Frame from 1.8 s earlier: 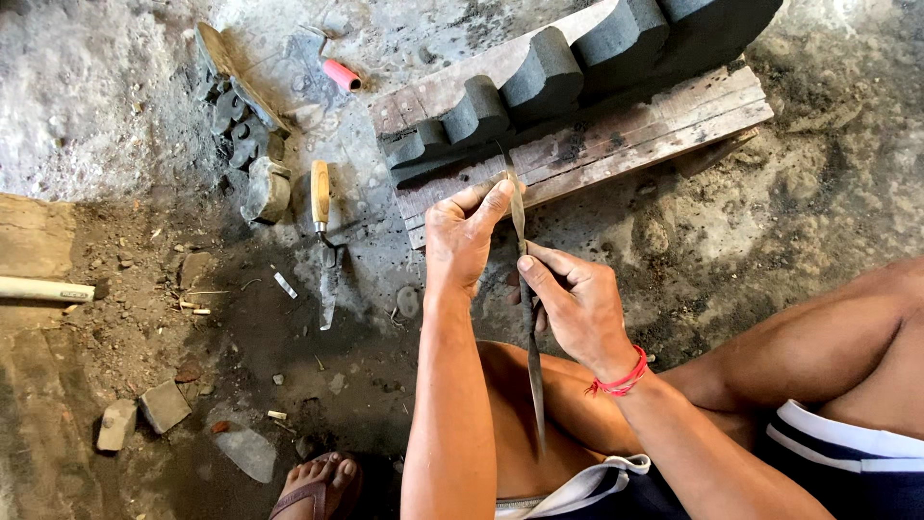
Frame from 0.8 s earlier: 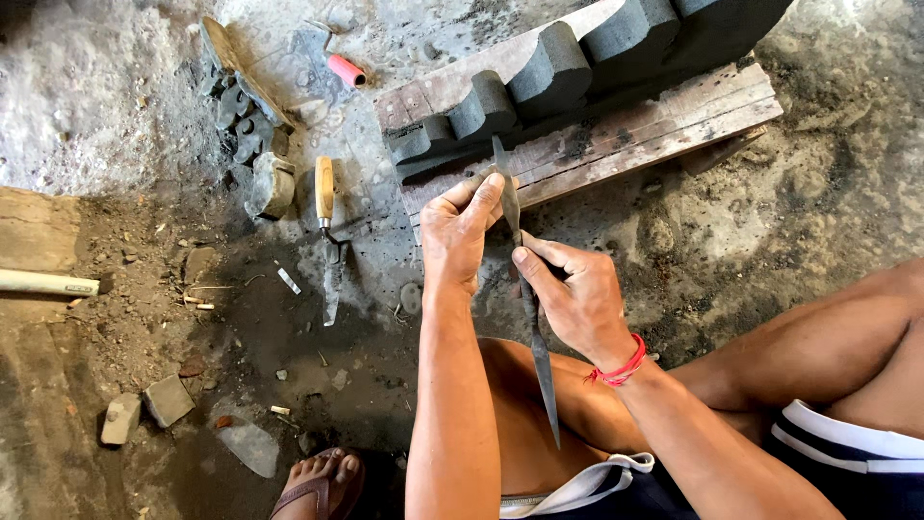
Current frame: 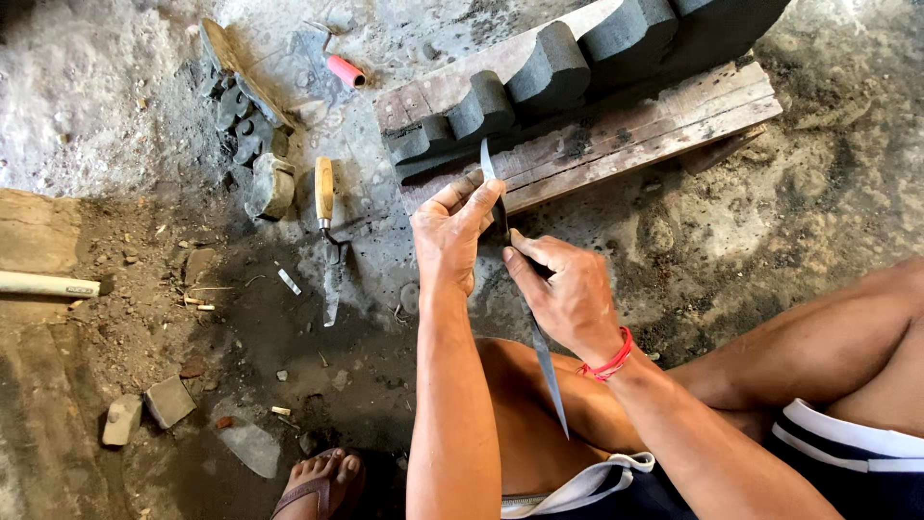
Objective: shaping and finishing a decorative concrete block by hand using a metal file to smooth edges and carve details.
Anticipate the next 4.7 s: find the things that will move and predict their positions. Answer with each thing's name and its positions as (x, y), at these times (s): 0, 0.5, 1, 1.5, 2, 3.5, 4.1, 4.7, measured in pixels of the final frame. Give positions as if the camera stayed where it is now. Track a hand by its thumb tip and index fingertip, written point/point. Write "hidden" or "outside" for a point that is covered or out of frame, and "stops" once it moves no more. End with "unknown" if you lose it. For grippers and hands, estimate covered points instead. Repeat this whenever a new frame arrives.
long double-ended metal carving blade: (521, 285) (526, 284) (532, 288) (570, 345) (593, 284) (581, 266) stops
left hand: (495, 181)/(487, 174) (491, 185)/(485, 179) (488, 183)/(488, 181) (483, 179)/(494, 183) (588, 167)/(594, 158) (564, 160)/(573, 151) (561, 167)/(556, 154) (551, 172)/(542, 157)
right hand: (511, 247)/(505, 238) (509, 248)/(502, 240) (509, 242)/(506, 242) (540, 307)/(535, 292) (596, 247)/(586, 232) (579, 229)/(575, 210) (571, 226)/(564, 217) (569, 230)/(563, 225)

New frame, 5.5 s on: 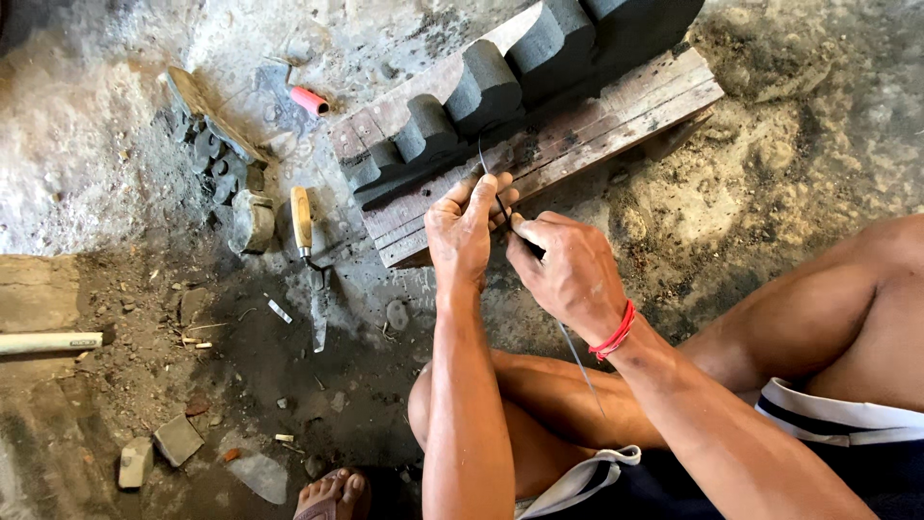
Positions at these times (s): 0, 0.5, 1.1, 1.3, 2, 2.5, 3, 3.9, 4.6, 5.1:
long double-ended metal carving blade: (541, 279) (621, 370) (758, 253) (617, 302) (549, 265) (552, 264) (551, 263) (556, 306) (528, 297) (503, 297)
left hand: (490, 178)/(497, 171) (492, 223)/(505, 210) (649, 325)/(664, 303) (490, 206)/(510, 209) (461, 196)/(454, 179) (463, 193)/(457, 178) (466, 194)/(459, 177) (463, 201)/(464, 189) (461, 198)/(455, 187) (456, 196)/(454, 186)
right hand: (511, 229)/(509, 232) (585, 335)/(572, 309) (736, 259)/(732, 195) (606, 311)/(598, 271) (526, 249)/(520, 235) (522, 242)/(515, 229) (517, 242)/(512, 229) (528, 287)/(520, 270) (509, 269)/(501, 255) (486, 264)/(480, 248)

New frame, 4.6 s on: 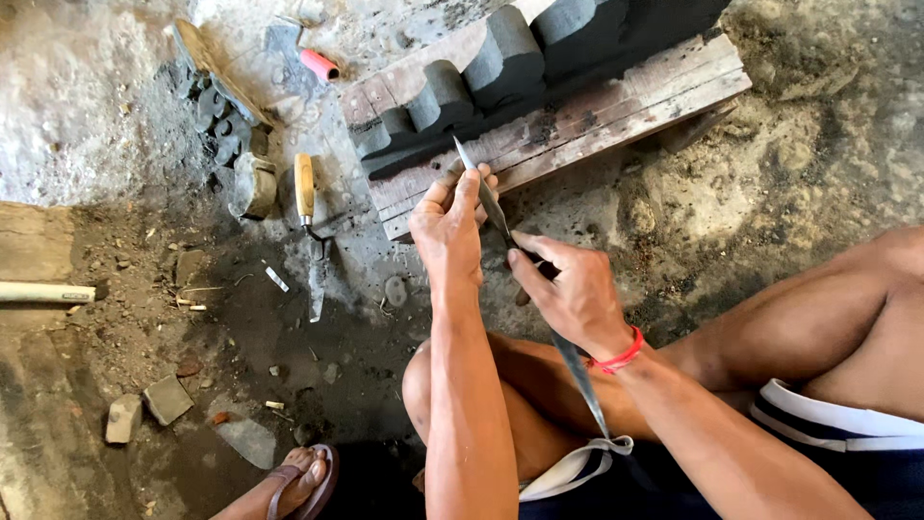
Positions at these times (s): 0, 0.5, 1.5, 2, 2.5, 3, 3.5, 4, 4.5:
long double-ended metal carving blade: (534, 280) (509, 279) (613, 275) (598, 251) (597, 250) (598, 247) (598, 244) (597, 255) (592, 270)
left hand: (474, 174)/(468, 163) (469, 172)/(466, 162) (536, 161)/(526, 156) (528, 155)/(522, 143) (529, 154)/(521, 141) (535, 155)/(526, 140) (538, 158)/(525, 141) (537, 154)/(531, 143) (532, 159)/(529, 157)
right hand: (518, 250)/(510, 235) (495, 243)/(490, 226) (591, 242)/(582, 228) (575, 217)/(568, 209) (574, 210)/(571, 200) (576, 205)/(570, 192) (576, 200)/(568, 188) (576, 225)/(567, 214) (575, 242)/(571, 227)

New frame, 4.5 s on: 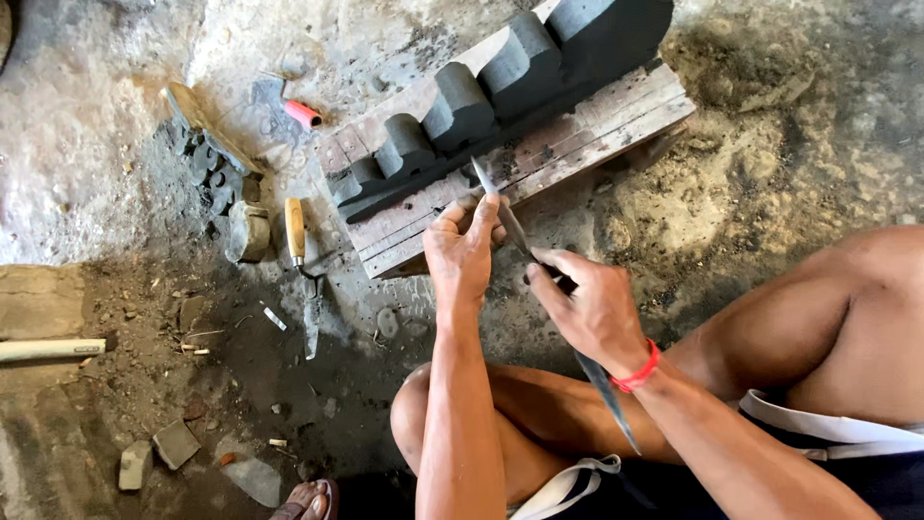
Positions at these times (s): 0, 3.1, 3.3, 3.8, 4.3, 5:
long double-ended metal carving blade: (556, 295) hidden hidden outside outside (918, 177)
left hand: (489, 195)/(489, 191) (446, 242)/(410, 226) (470, 232)/(423, 212) (512, 217)/(475, 191) (740, 262)/(707, 235) (734, 302)/(770, 313)

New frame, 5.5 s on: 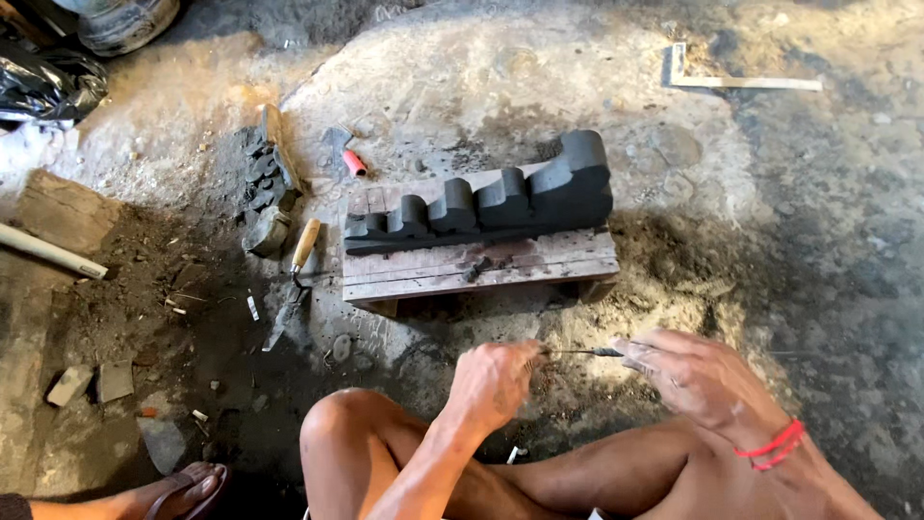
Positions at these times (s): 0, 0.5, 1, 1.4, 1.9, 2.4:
long double-ended metal carving blade: (635, 352) (611, 268) (599, 270) (598, 290) (590, 317) (489, 284)
small clump of dark concrete scraps: (476, 267) (476, 267) (476, 267) (473, 322) (430, 350) (400, 337)
left hand: (520, 363)/(540, 352) (465, 304)/(497, 307) (463, 301)/(497, 303) (457, 301)/(491, 299) (418, 322)/(443, 317) (380, 321)/(403, 307)
right hand: (653, 368)/(617, 344) (594, 277)/(595, 267) (582, 274)/(584, 267) (591, 297)/(585, 292) (577, 326)/(577, 300) (466, 287)/(463, 271)

